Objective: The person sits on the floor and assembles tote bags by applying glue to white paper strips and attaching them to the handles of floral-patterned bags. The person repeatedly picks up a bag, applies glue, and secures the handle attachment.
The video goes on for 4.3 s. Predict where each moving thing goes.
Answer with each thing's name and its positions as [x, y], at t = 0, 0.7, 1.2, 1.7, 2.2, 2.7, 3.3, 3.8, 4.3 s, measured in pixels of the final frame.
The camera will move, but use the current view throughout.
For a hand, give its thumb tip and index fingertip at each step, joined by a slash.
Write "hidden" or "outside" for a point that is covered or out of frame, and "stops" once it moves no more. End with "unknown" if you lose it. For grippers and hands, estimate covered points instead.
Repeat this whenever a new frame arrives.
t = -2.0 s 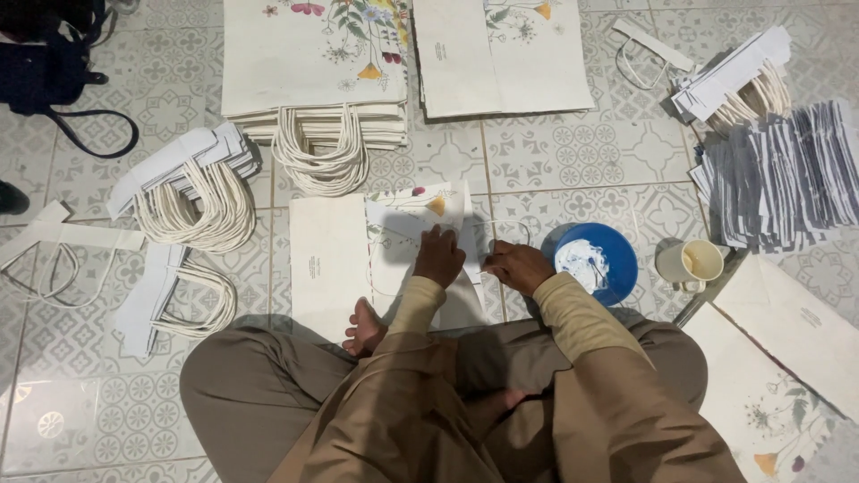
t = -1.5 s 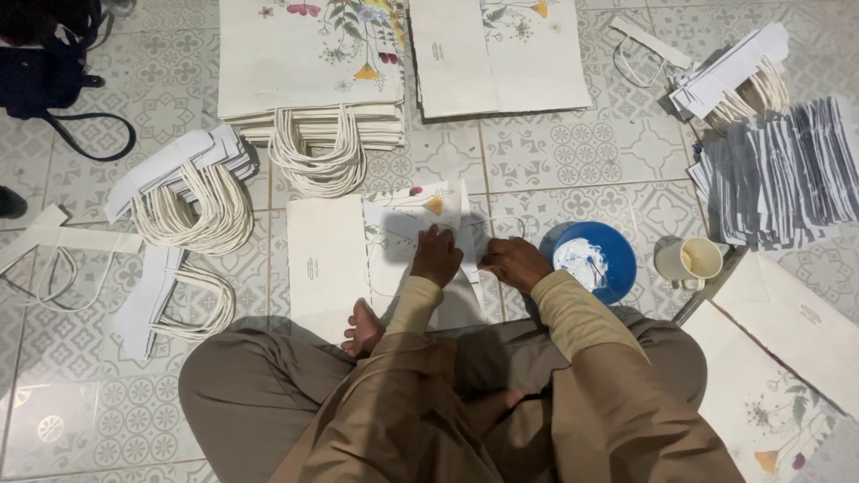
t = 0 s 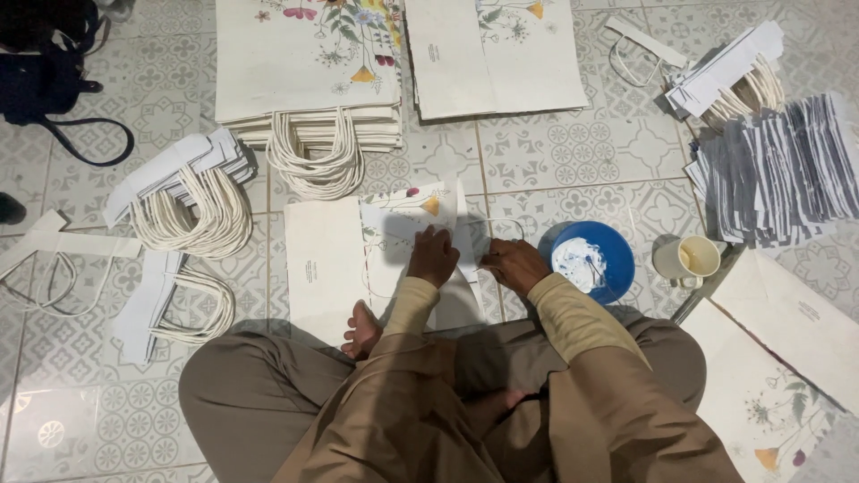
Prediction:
floral paper bag: [383, 263] [382, 263] [382, 264] [378, 261] [376, 256] [382, 259] [386, 264] [306, 227] [356, 245]
cord handle with white paper strip: [404, 228] [404, 228] [404, 228] [404, 228] [404, 228] [404, 228] [395, 222] [317, 248] [326, 289]
left hand: [453, 251]/[446, 254] [454, 250]/[448, 252] [456, 249]/[450, 238] [466, 248]/[456, 222] [466, 238]/[458, 209] [479, 247]/[462, 207] [428, 239]/[409, 215] [284, 282]/[278, 284] [366, 310]/[371, 298]
right hand: [488, 262]/[482, 264] [487, 261]/[479, 262] [487, 261]/[479, 262] [484, 263]/[476, 267] [486, 267]/[482, 267] [441, 201]/[443, 176] [445, 198]/[445, 184] [428, 186]/[428, 188] [439, 309]/[441, 304]

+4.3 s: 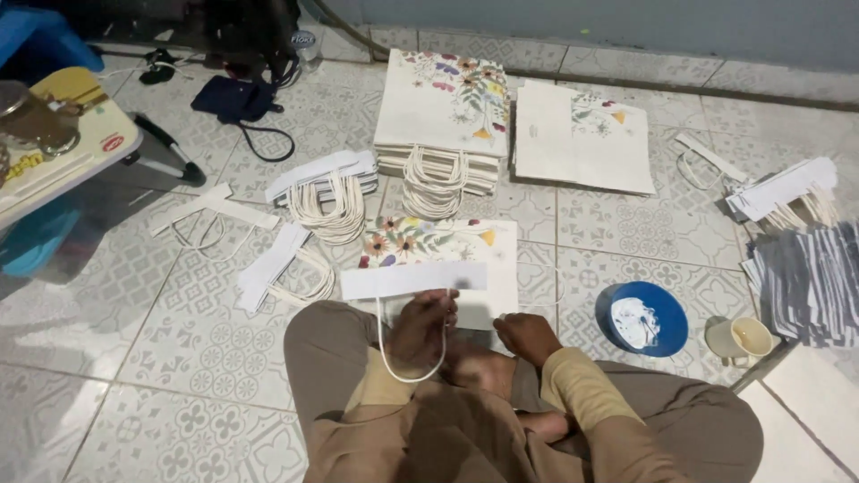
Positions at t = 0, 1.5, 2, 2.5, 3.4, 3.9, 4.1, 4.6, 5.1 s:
cord handle with white paper strip: [413, 282] [520, 310] [539, 311] [547, 308] [534, 320] [539, 316] stops
small blue glue brush: [650, 329] [642, 334] [639, 321] [646, 306] [583, 287] [593, 272] [579, 288] [594, 279] [606, 286]
left hand: [448, 299]/[452, 294] [524, 323]/[522, 309] [534, 313]/[542, 303] [539, 316]/[545, 291] [535, 317]/[546, 288] [533, 320]/[545, 291] stops
right hand: [499, 329]/[501, 326] [664, 340]/[664, 342] [644, 329]/[652, 330] [653, 307]/[641, 300] [608, 298]/[592, 291] [617, 284]/[601, 274] [604, 295]/[586, 289] [627, 293]/[607, 282] [634, 304]/[620, 292]

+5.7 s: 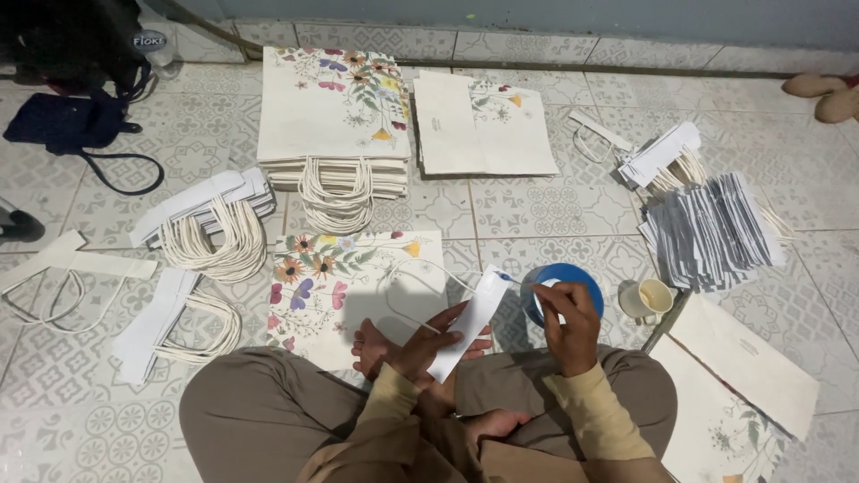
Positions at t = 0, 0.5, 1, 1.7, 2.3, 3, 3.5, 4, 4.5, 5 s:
cord handle with white paper strip: [468, 322] [468, 323] [463, 327] [465, 328] [463, 333] [454, 317] [468, 302] [474, 296] stops
small blue glue brush: [519, 282] [523, 286] [515, 310] [516, 306] [507, 312] [561, 302] [558, 299] [485, 318] [491, 320] [498, 322]
left hand: [460, 334]/[469, 302] [459, 334]/[469, 303] [460, 336]/[469, 305] [460, 335]/[472, 304] [463, 333]/[471, 300] [447, 317]/[458, 292] [449, 292]/[470, 279] [453, 290]/[476, 276] stops
right hand: [546, 294]/[531, 285] [546, 299]/[533, 291] [539, 317]/[522, 311] [543, 307]/[527, 302] [532, 332]/[519, 315] [570, 309]/[564, 309] [567, 302]/[558, 294] [516, 322]/[498, 317] [522, 334]/[508, 320] [529, 333]/[509, 326]

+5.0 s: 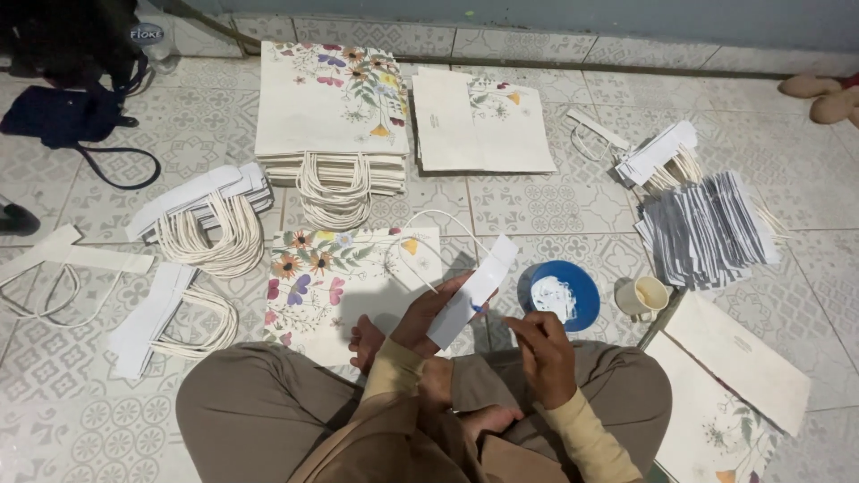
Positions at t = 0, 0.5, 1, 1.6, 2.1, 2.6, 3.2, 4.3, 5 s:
cord handle with white paper strip: [471, 291] [472, 290] [472, 293] [469, 287] [472, 285] [480, 283] [482, 281] [480, 277] [472, 271]
small blue glue brush: [493, 313] [505, 303] [502, 287] [571, 300] [566, 301] [562, 285] [493, 293] [513, 272] [473, 312]
left hand: [449, 283]/[477, 269] [452, 285]/[477, 274] [456, 284]/[478, 272] [454, 278]/[472, 268] [457, 275]/[475, 264] [461, 273]/[482, 262] [456, 266]/[485, 260] [454, 265]/[482, 255] [450, 273]/[475, 253]
right hand: [524, 323]/[504, 316] [529, 321]/[516, 308] [527, 304]/[510, 292] [587, 297]/[579, 300] [581, 302]/[581, 306] [575, 287]/[565, 280] [524, 300]/[507, 293] [538, 292]/[520, 281] [503, 329]/[490, 313]

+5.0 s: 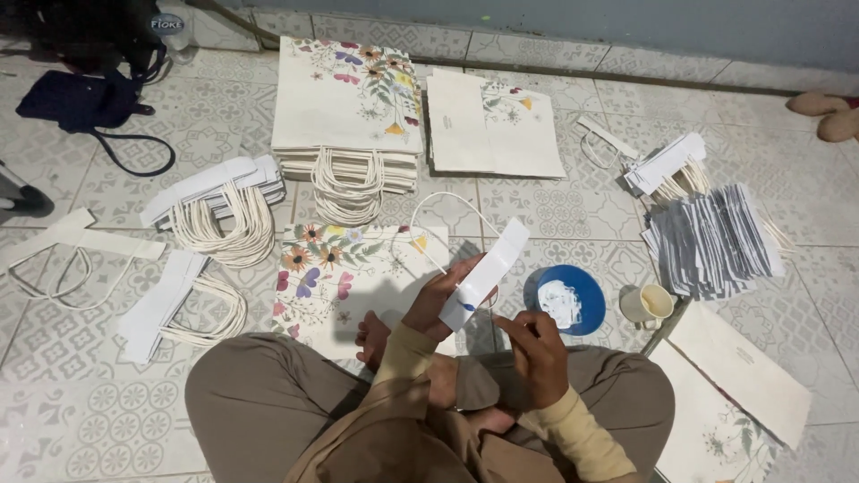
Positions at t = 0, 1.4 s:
small blue glue brush: [483, 314] [568, 313]
left hand: [462, 274]/[487, 256] [446, 257]/[473, 249]
right hand: [513, 332]/[501, 315] [588, 317]/[584, 316]

